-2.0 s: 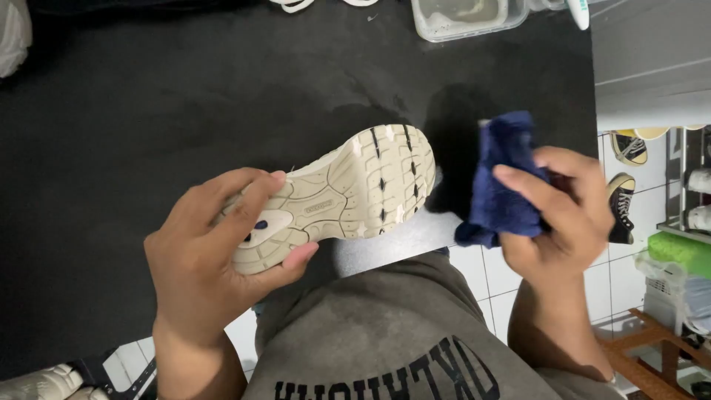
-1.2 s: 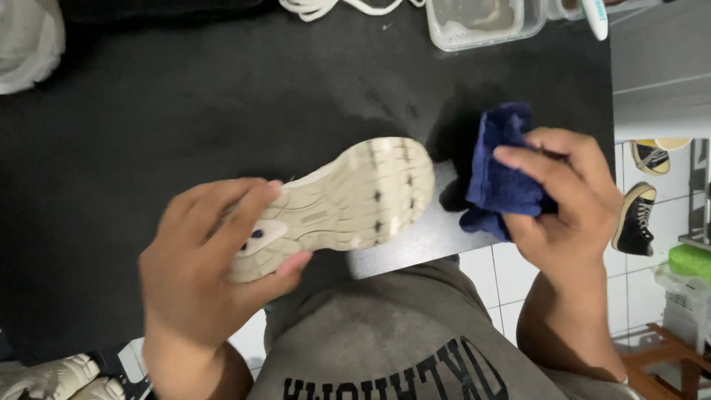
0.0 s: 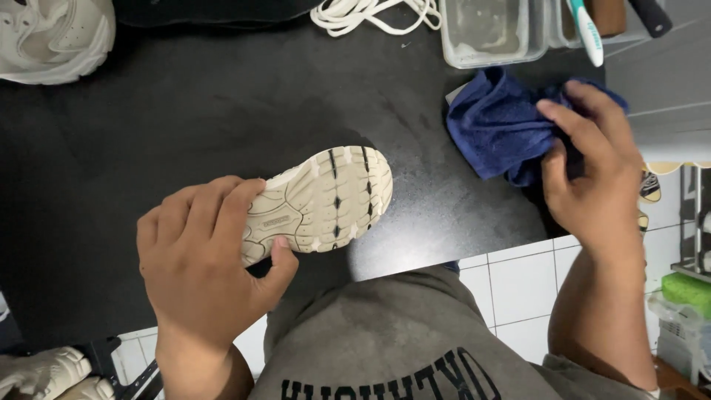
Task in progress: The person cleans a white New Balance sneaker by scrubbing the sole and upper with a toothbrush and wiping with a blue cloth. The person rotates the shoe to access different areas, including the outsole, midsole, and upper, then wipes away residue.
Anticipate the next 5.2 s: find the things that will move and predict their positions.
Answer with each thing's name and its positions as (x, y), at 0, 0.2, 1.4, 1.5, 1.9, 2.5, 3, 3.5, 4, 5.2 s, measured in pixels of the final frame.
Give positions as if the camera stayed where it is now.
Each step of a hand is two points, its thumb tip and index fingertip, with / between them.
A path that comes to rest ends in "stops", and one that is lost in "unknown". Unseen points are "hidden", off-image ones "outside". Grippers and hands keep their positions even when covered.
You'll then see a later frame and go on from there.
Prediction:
white sneaker: (295, 213) (296, 213) (296, 212) (296, 212) (295, 213) (297, 213) (296, 212) (295, 213) (292, 197) (293, 195)
white and teal toothbrush: (583, 22) (583, 22) (591, 63) (559, 65) (549, 66) (559, 94) (553, 98) (562, 95) (429, 184) (414, 197)
left hand: (277, 234)/(259, 189) (277, 233)/(258, 188) (317, 240)/(260, 180) (333, 259)/(255, 183) (334, 257)/(254, 183) (334, 255)/(254, 182) (335, 262)/(256, 182) (338, 255)/(262, 185) (345, 226)/(251, 190) (347, 224)/(250, 194)
right hand: (561, 140)/(549, 106) (587, 58)/(603, 7) (607, 93)/(599, 81) (574, 82)/(573, 66) (577, 85)/(564, 81) (580, 115)/(578, 109) (566, 124)/(570, 116) (579, 122)/(579, 114) (436, 202)/(424, 185) (436, 246)/(419, 183)

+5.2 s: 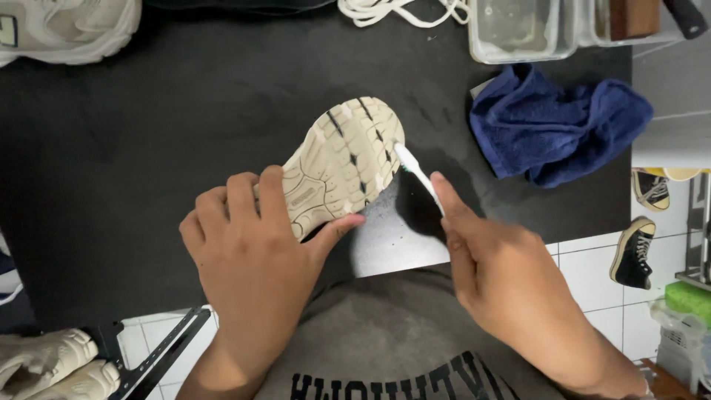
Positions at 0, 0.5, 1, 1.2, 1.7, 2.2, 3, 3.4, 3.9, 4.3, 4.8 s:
white and teal toothbrush: (432, 191) (419, 157) (408, 131) (430, 164) (420, 142) (428, 172) (420, 152) (405, 129) (426, 161) (433, 165) (446, 195)
left hand: (366, 215)/(270, 180) (359, 234)/(270, 182) (346, 207)/(271, 179) (351, 207)/(273, 179) (345, 209)/(273, 180) (344, 207)/(275, 178) (341, 206)/(275, 180) (341, 206)/(273, 179) (342, 207)/(277, 181) (348, 210)/(278, 184) (343, 204)/(280, 177)
right hand: (453, 240)/(439, 176) (431, 190)/(419, 135) (426, 165)/(411, 114) (451, 204)/(432, 152) (436, 175)/(420, 127) (436, 207)/(431, 156) (431, 187)/(423, 134) (416, 159)/(409, 112) (441, 193)/(431, 147) (444, 195)/(433, 146) (461, 232)/(447, 178)

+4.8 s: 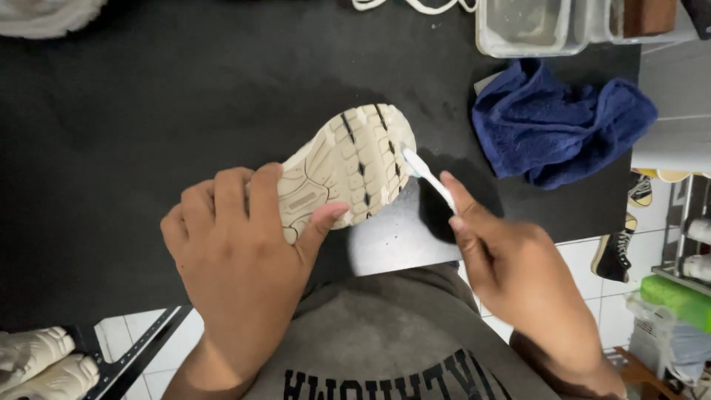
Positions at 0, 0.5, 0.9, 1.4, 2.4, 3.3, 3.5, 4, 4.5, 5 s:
white and teal toothbrush: (447, 197) (421, 196) (413, 219) (409, 212) (403, 154) (411, 213) (400, 166) (406, 187) (400, 186) (399, 162)
left hand: (340, 207)/(271, 175) (343, 200)/(273, 178) (338, 191)/(268, 176) (341, 191)/(267, 179) (350, 204)/(269, 177) (343, 194)/(267, 170) (349, 200)/(267, 182) (344, 197)/(267, 180) (341, 193)/(265, 173) (344, 199)/(268, 174)
right hand: (460, 235)/(448, 179) (438, 233)/(426, 185) (427, 271)/(427, 228) (420, 264)/(424, 220) (424, 195)/(407, 153) (434, 265)/(421, 218) (421, 217)/(408, 172) (427, 238)/(414, 191) (420, 232)/(409, 196) (423, 209)/(406, 163)

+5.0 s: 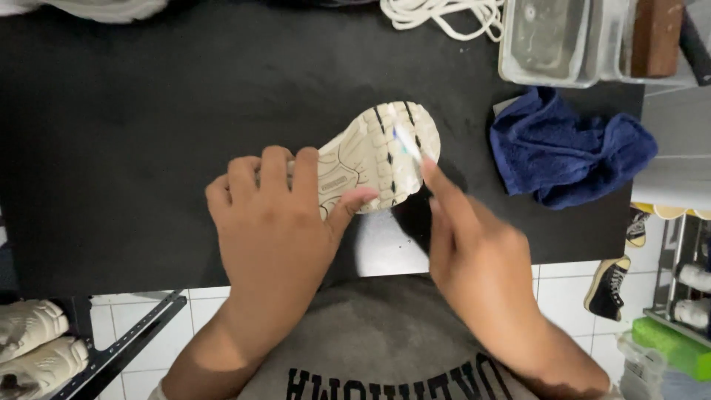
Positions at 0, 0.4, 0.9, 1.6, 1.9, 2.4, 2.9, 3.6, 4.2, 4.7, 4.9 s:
white and teal toothbrush: (423, 167) (426, 177) (422, 145) (422, 154) (458, 213) (452, 134) (459, 149) (453, 136) (455, 135) (393, 153) (391, 181)
left hand: (375, 191)/(305, 163) (374, 191)/(304, 164) (375, 193)/(303, 168) (375, 185)/(305, 167) (373, 184)/(307, 162) (376, 187)/(310, 160) (371, 186)/(312, 163) (368, 182)/(312, 166) (367, 181)/(309, 168) (369, 183)/(305, 168) (360, 176)/(302, 180)
right hand: (440, 212)/(430, 168) (449, 232)/(436, 182) (450, 192)/(431, 147) (441, 206)/(427, 156) (472, 246)/(458, 207) (461, 172)/(454, 126) (470, 192)/(498, 226) (464, 184)/(472, 212) (466, 164)/(456, 124) (429, 200)/(402, 152) (428, 231)/(402, 181)

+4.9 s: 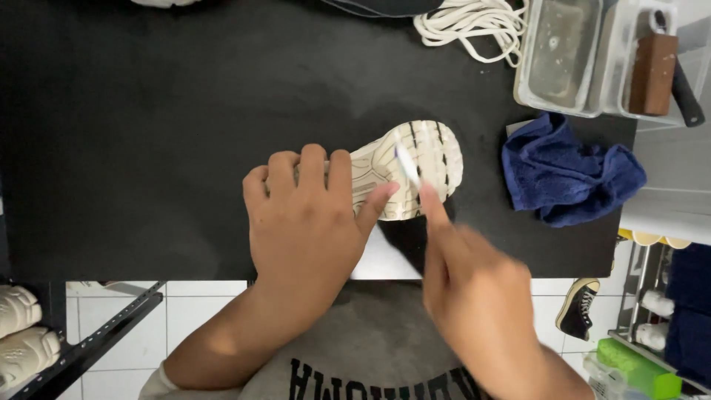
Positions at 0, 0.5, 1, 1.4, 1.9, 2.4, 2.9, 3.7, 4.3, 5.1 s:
blue cloth: (569, 172) (569, 172) (569, 172) (569, 172) (569, 172) (539, 174) (446, 169) (464, 147) (490, 210) (474, 231)
white and teal toothbrush: (420, 187) (419, 173) (420, 214) (541, 211) (649, 106) (652, 85) stops
left hand: (393, 180)/(331, 178) (391, 179)/(335, 168) (392, 169)/(332, 170) (386, 174)/(340, 166) (390, 180)/(346, 161) (396, 185)/(349, 163) (394, 177)/(344, 162) (393, 178)/(344, 163) (393, 180)/(342, 168) (395, 179)/(347, 164)
right hand: (446, 238)/(426, 188) (437, 232)/(424, 174) (439, 267)/(428, 222) (549, 264)/(534, 242) (638, 116)/(665, 102) (511, 179)/(518, 155) (412, 191)/(409, 164) (445, 150)/(436, 128) (461, 226)/(461, 211) (435, 262)/(429, 240)

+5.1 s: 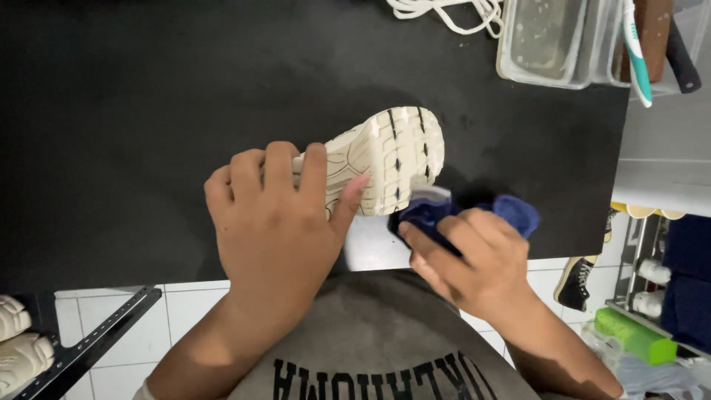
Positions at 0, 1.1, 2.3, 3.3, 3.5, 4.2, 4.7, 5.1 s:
blue cloth: (455, 217) (428, 151) (426, 216) (463, 193) (468, 207) (479, 194) (494, 183) (494, 181)
right hand: (412, 254)/(406, 231) (410, 136)/(398, 123) (393, 249)/(379, 241) (430, 216)/(429, 204) (439, 240)/(428, 223) (450, 207)/(443, 194) (467, 140)/(453, 128) (468, 138)/(457, 124)

